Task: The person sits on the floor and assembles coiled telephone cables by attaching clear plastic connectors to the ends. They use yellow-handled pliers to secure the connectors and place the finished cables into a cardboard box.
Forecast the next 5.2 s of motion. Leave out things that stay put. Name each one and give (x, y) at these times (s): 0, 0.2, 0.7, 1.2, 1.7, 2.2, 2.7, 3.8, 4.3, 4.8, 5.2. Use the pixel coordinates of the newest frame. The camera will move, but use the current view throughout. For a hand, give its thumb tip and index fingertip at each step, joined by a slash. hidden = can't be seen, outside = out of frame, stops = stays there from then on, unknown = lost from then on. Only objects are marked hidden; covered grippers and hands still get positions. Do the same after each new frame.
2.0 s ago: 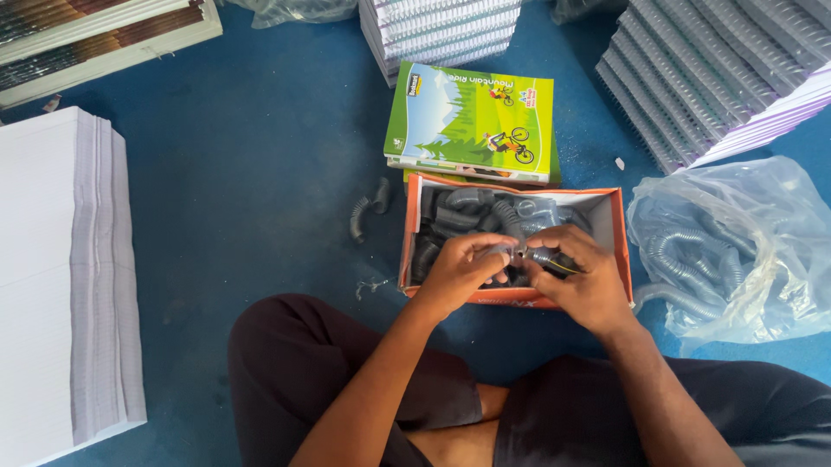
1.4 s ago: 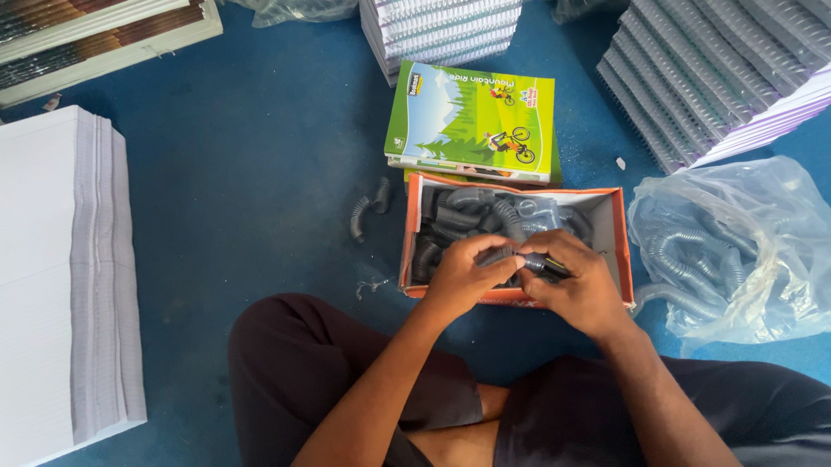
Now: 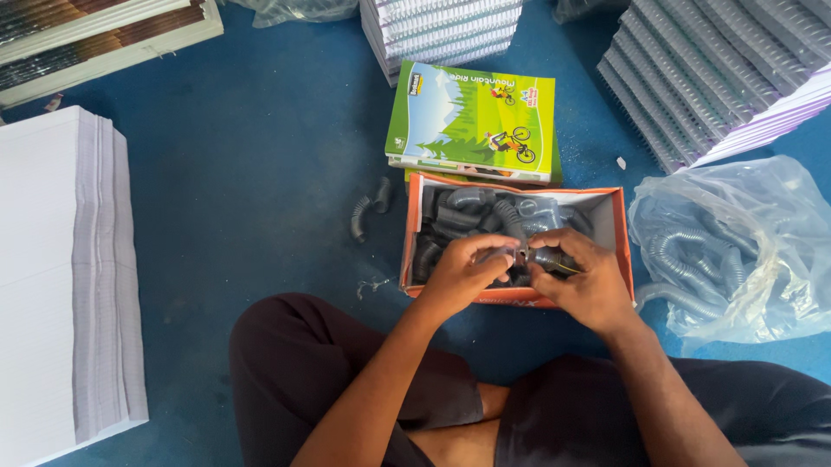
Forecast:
short clear spiral coil: (544, 258) (535, 260) (543, 260) (532, 262) (545, 263) (537, 260) (543, 264) (544, 265) (530, 270) (545, 264) (535, 267)
left hand: (509, 261)/(518, 248) (516, 260)/(518, 245) (518, 264)/(520, 247) (516, 264)/(511, 233) (524, 263)/(520, 245) (512, 258)/(517, 250) (522, 263)/(522, 248) (512, 265)/(510, 242) (505, 266)/(505, 239) (514, 263)/(518, 243) (507, 262)/(512, 240)
right hand: (531, 270)/(535, 244) (525, 277)/(522, 241) (531, 272)/(532, 245) (524, 282)/(513, 250) (533, 276)/(533, 250) (525, 277)/(525, 236) (528, 278)/(529, 250) (525, 276)/(528, 252) (517, 286)/(511, 253) (528, 276)/(528, 252) (519, 282)/(514, 243)

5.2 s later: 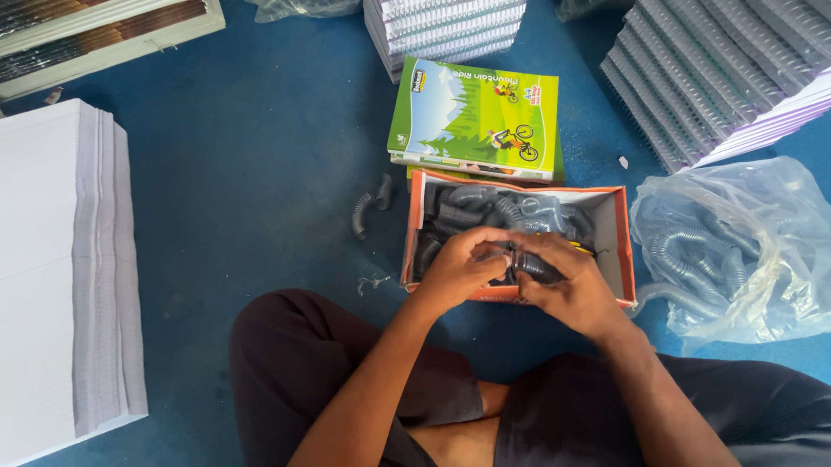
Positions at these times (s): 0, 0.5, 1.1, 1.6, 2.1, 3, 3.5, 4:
short clear spiral coil: (493, 252) (494, 256) (492, 252) (493, 254) (488, 252) (491, 260) (469, 253) (466, 251)
short clear spiral coil: (536, 266) (539, 270) (532, 269) (544, 264) (527, 271) (541, 254) (509, 222) (495, 207)
yellow-handled pliers: (569, 245) (569, 245) (569, 245) (569, 245) (569, 245) (569, 245) (545, 248) (545, 246)
left hand: (508, 260)/(513, 238) (518, 265)/(518, 240) (507, 261)/(509, 239) (512, 264)/(512, 242) (503, 261)/(507, 241) (509, 263)/(517, 257) (475, 225)/(480, 222) (470, 221)/(471, 220)
right hand: (520, 281)/(515, 242) (518, 285)/(518, 260) (517, 288)/(509, 249) (526, 274)/(527, 252) (511, 290)/(506, 255) (532, 262)/(539, 224) (550, 263)/(565, 231) (555, 269)/(563, 249)

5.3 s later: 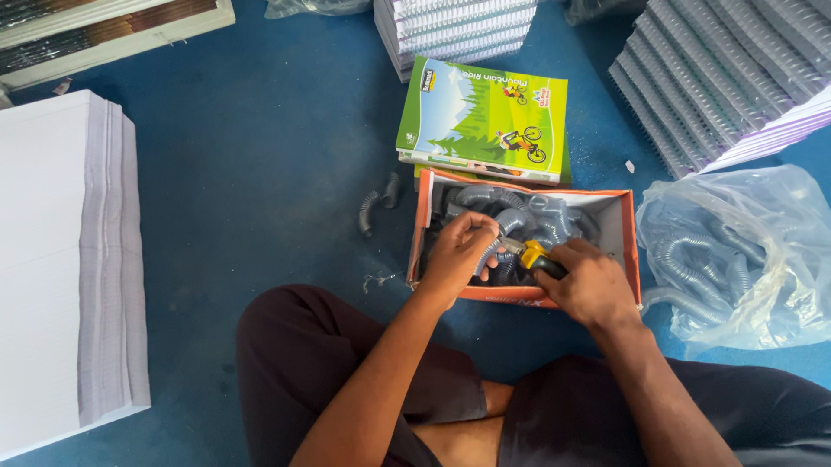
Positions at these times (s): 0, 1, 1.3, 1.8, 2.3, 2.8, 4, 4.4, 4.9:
short clear spiral coil: (487, 256) (490, 272) (497, 277) (480, 256) (496, 254) (507, 250) (418, 195) (402, 215) (384, 239)
short clear spiral coil: (514, 221) (527, 232) (533, 242) (524, 258) (518, 256) (529, 252) (534, 231) (538, 240) (553, 238)
yellow-handled pliers: (535, 257) (550, 265) stops
left hand: (494, 231)/(498, 229) (510, 239)/(505, 251) (522, 251)/(512, 261) (485, 219)/(494, 226) (494, 235)/(510, 231) (502, 243)/(518, 229) (414, 192)/(415, 180) (396, 187)/(363, 167) (463, 215)/(453, 175)
right hand: (537, 272)/(549, 257) (513, 270)/(547, 219) (520, 272)/(538, 221) (516, 283)/(524, 237) (510, 289)/(518, 232) (522, 281)/(526, 233) (533, 260)/(552, 214) (543, 255)/(557, 219) (558, 262)/(575, 234)

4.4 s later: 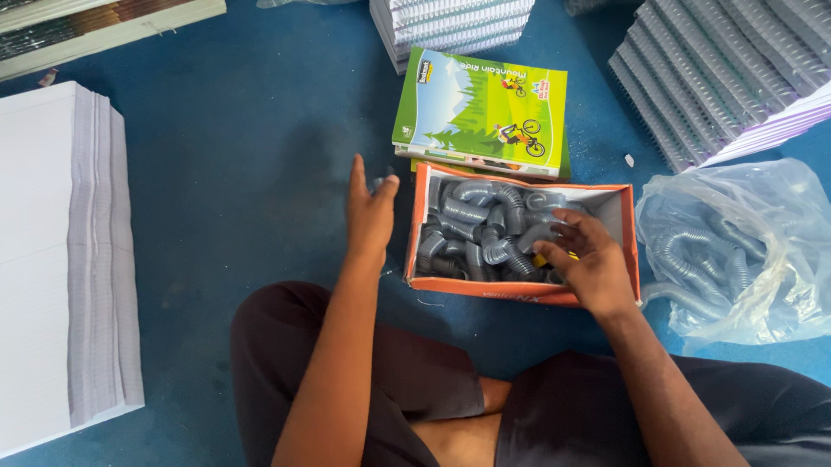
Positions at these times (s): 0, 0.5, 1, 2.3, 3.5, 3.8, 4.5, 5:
short clear spiral coil: (400, 209) (380, 234) stops
yellow-handled pliers: (547, 258) (548, 254) (543, 256) (596, 207) (563, 220) stops
clear plastic bag of coils: (735, 253) (735, 253) (735, 253) (735, 253) (735, 253) (735, 253) (737, 249) (785, 248)
left hand: (393, 181)/(359, 160) (461, 210)/(450, 169) (511, 264)/(493, 204) (494, 249)/(493, 202) (551, 271)/(548, 258) (549, 268)/(547, 252) stops
right hand: (541, 250)/(555, 214) (556, 257)/(573, 229) (548, 267)/(555, 219) (590, 223)/(605, 212) (564, 242)/(572, 221) (598, 230)/(609, 217) (830, 204)/(809, 201) outside

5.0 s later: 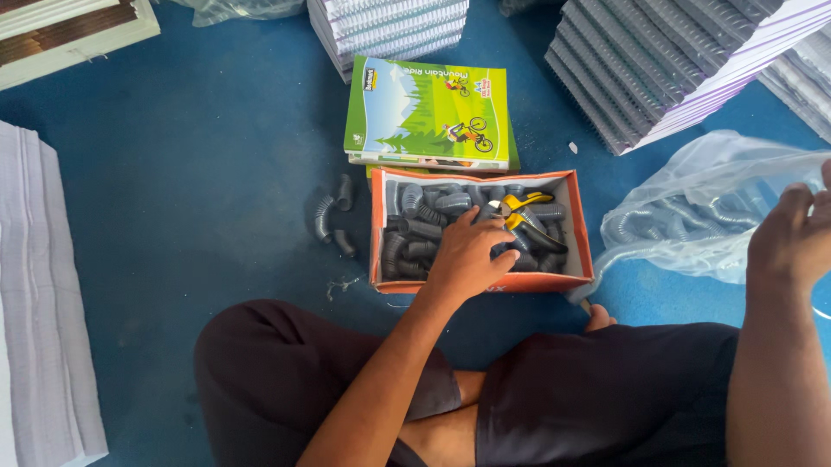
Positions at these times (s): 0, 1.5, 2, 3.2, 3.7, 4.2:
long clear spiral coil: (610, 258) (610, 258) (610, 258) (605, 262) (653, 203) hidden
clear spiral coil: hidden (786, 170) (762, 186) hidden hidden hidden
right hand: (800, 192)/(830, 159) (758, 176)/(777, 161) (732, 182)/(760, 176) (609, 265)/(623, 243) (693, 203)/(701, 223) (740, 175)/(744, 177)

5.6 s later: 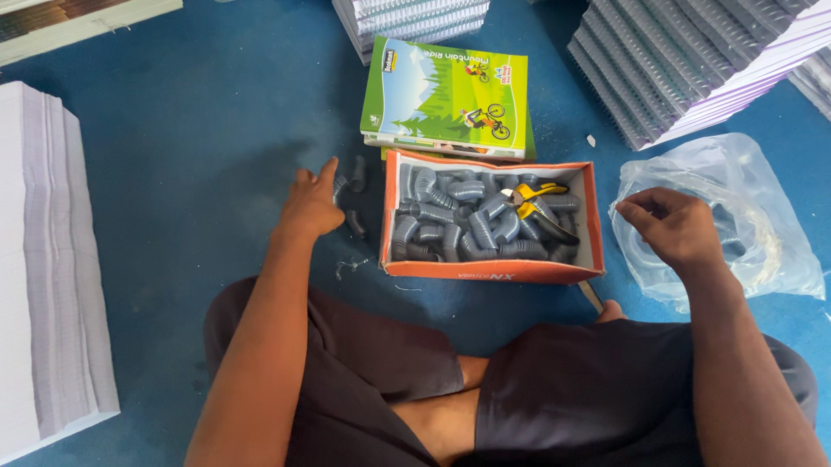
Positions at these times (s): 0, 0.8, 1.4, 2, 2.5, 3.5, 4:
curved clear spiral coil: (338, 191) (339, 197) (398, 189) (482, 217) (487, 223) (484, 237) (488, 231)
left hand: (329, 218)/(331, 155) (350, 213)/(338, 180) (390, 197)/(392, 181) (469, 232)/(475, 209) (490, 240)/(487, 210) (502, 249)/(495, 223) (499, 243)/(498, 221)
right hand: (621, 208)/(624, 206) (620, 213)/(624, 211) (592, 213)/(593, 205) (523, 243)/(523, 218) (504, 251)/(501, 221) (520, 240)/(512, 230) (517, 237)/(510, 242)

